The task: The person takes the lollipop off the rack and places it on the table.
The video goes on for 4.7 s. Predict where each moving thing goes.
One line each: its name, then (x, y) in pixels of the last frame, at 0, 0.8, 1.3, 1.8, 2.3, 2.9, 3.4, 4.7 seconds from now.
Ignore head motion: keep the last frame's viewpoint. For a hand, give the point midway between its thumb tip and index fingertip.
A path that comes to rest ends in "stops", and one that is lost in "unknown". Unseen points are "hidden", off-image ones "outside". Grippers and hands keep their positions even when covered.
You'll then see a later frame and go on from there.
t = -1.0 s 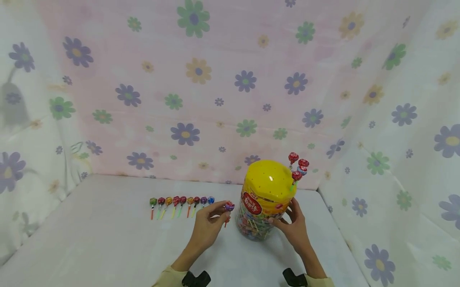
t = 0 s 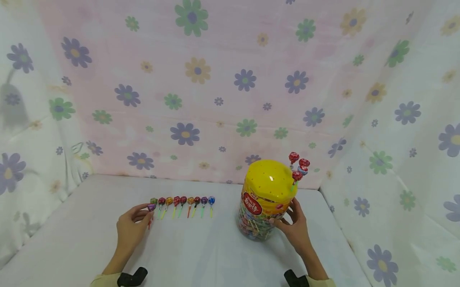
red lollipop with yellow stick: (293, 159) (293, 159) (293, 159) (293, 159) (293, 159) (293, 159) (293, 159) (256, 180)
left hand: (147, 208) (141, 203) (141, 203) (150, 191) (198, 172) (261, 167) (287, 158) (253, 182)

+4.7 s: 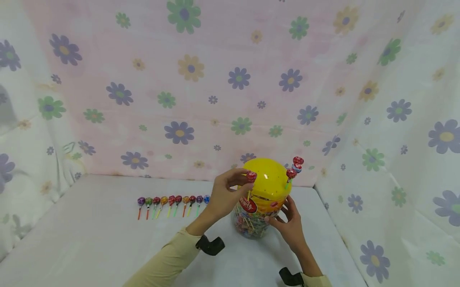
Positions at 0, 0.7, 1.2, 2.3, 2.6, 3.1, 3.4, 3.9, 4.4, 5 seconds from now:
red lollipop with yellow stick: (251, 179) (187, 222) (156, 225) (129, 205) (132, 205) stops
left hand: (248, 180) (184, 221) (153, 223) (124, 205) (127, 205) (128, 203) (127, 198) (177, 183) (251, 188) (282, 175)

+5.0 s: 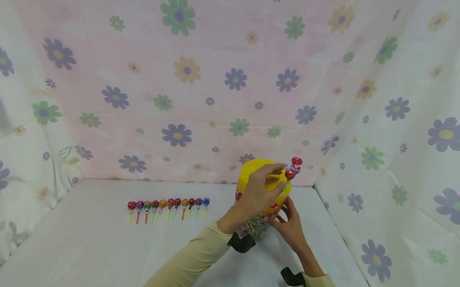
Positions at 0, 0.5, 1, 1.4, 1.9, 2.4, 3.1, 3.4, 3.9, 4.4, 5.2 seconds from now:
red lollipop with green stick: (290, 175) (291, 176) (291, 173) (278, 181) (238, 194) (170, 208) (118, 222) (119, 214) (121, 207) (123, 208) hidden
left hand: (281, 176) (287, 175) (288, 172) (274, 181) (235, 193) (166, 208) (114, 220) (114, 213) (116, 206) (117, 206) (123, 201)

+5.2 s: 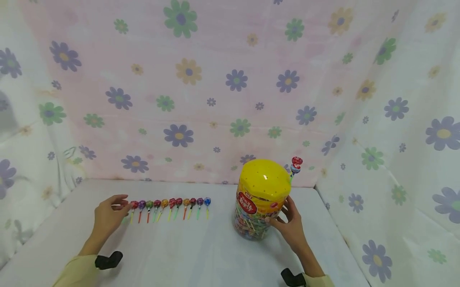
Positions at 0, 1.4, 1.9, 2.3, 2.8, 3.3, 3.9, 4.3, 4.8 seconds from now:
blue and white lollipop with green stick: (295, 169) (295, 169) (295, 169) (297, 170) (294, 165) (261, 184) (217, 206) (203, 215) (202, 215)
left hand: (126, 201) (265, 170) (290, 166) (294, 170) (291, 164) (258, 184) (214, 205) (200, 213) (198, 214)

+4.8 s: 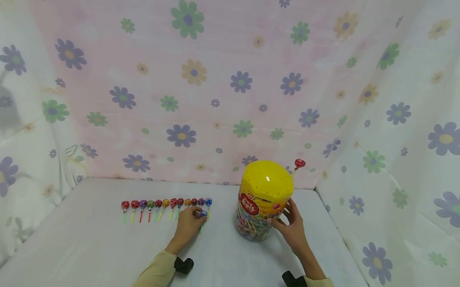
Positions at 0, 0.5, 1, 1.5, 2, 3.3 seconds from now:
red lollipop with yellow stick: (299, 164) (299, 164) (299, 164) (299, 164) (301, 163) (191, 212)
left hand: (200, 214) (205, 209) (264, 173) (297, 160) (299, 160) (188, 210)

